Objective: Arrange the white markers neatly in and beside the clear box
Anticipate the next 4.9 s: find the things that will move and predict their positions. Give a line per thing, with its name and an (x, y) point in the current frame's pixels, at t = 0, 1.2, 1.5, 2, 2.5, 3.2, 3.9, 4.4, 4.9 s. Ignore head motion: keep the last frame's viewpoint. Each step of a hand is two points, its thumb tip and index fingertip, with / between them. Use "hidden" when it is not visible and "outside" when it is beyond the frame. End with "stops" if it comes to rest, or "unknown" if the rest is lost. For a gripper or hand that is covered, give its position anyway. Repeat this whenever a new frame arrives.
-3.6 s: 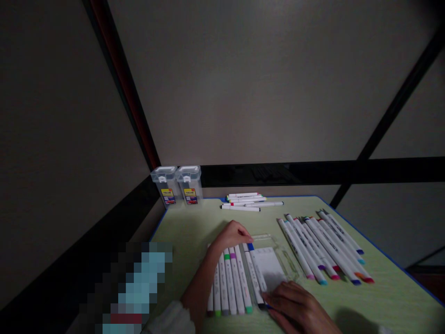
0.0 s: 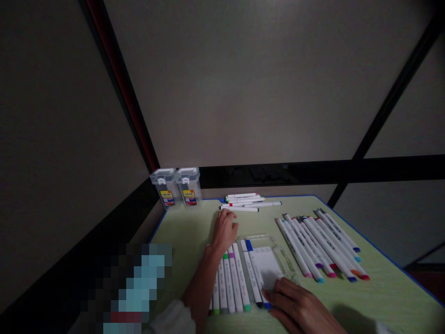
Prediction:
white marker with black ends: (239, 209) (239, 209) (239, 209) (240, 211) (242, 216) (246, 223) (242, 218) (244, 217) (253, 234)
left hand: (236, 224)/(238, 219) (241, 223)/(233, 208) (240, 224)/(233, 207) (239, 224)/(234, 208) (238, 224)/(234, 210) (234, 225)/(236, 223) (235, 221)/(234, 220) (235, 215)/(232, 216) (242, 217)/(236, 218)
right hand: (271, 309)/(264, 306) (271, 306)/(259, 298) (271, 305)/(260, 300) (271, 305)/(260, 299) (271, 305)/(259, 298) (273, 305)/(262, 300) (273, 304)/(262, 299) (270, 304)/(260, 297) (282, 280)/(271, 279)

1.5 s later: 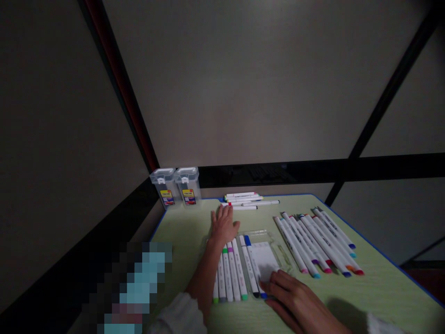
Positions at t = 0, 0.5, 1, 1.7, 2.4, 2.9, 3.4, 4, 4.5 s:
white marker with black ends: (238, 208) (239, 210) (240, 215) (244, 222) (241, 216) (242, 215) (252, 232) (254, 240) (258, 251)
left hand: (239, 222)/(232, 206) (238, 222)/(233, 207) (237, 222)/(233, 209) (233, 223)/(235, 221) (234, 219)/(233, 219) (234, 213)/(231, 214) (240, 215)/(235, 217) (245, 220)/(237, 220) (251, 227)/(247, 226)
right hand: (269, 300)/(258, 296) (269, 300)/(258, 295) (269, 300)/(258, 294) (270, 300)/(260, 295) (271, 300)/(261, 295) (268, 299)/(259, 293) (279, 275)/(269, 275) (279, 275)/(265, 265) (277, 288)/(263, 278)

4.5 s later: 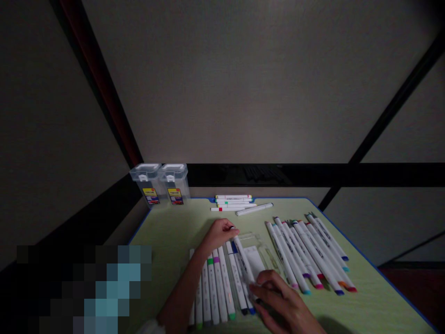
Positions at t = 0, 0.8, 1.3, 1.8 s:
right hand: (262, 306)/(249, 294) (260, 320)/(246, 294) (259, 321)/(247, 294) (259, 324)/(249, 294)

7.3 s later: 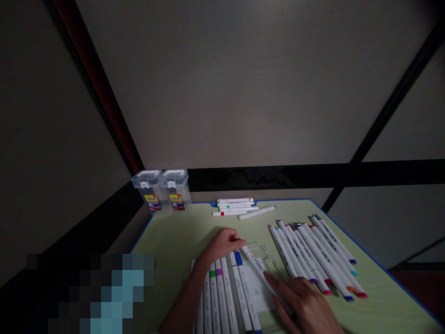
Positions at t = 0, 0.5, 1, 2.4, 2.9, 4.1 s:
white marker with black ends: (264, 277) (265, 276) (282, 263) stops
left hand: (245, 243)/(238, 247) (245, 243)/(239, 248) (244, 242)/(241, 246) (241, 242)/(241, 246) (242, 242)/(242, 245) (226, 231)/(228, 221)
right hand: (279, 298)/(264, 277) (283, 296)/(265, 279) (294, 280)/(281, 265) (293, 281)/(284, 265) (289, 284)/(279, 274) (283, 295)/(270, 287)

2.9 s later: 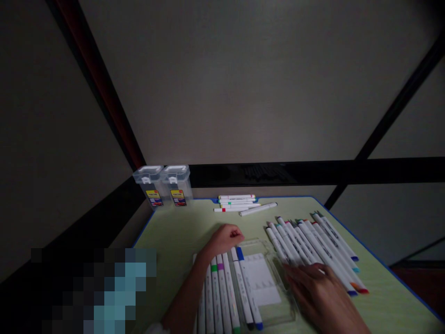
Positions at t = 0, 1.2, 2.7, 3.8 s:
left hand: (242, 238)/(243, 241) (227, 227)/(229, 217) (252, 232)/(251, 216) (248, 229)/(251, 220)
right hand: (289, 279)/(280, 269) (284, 289)/(270, 281) (281, 288)/(270, 283) (282, 289)/(275, 289)

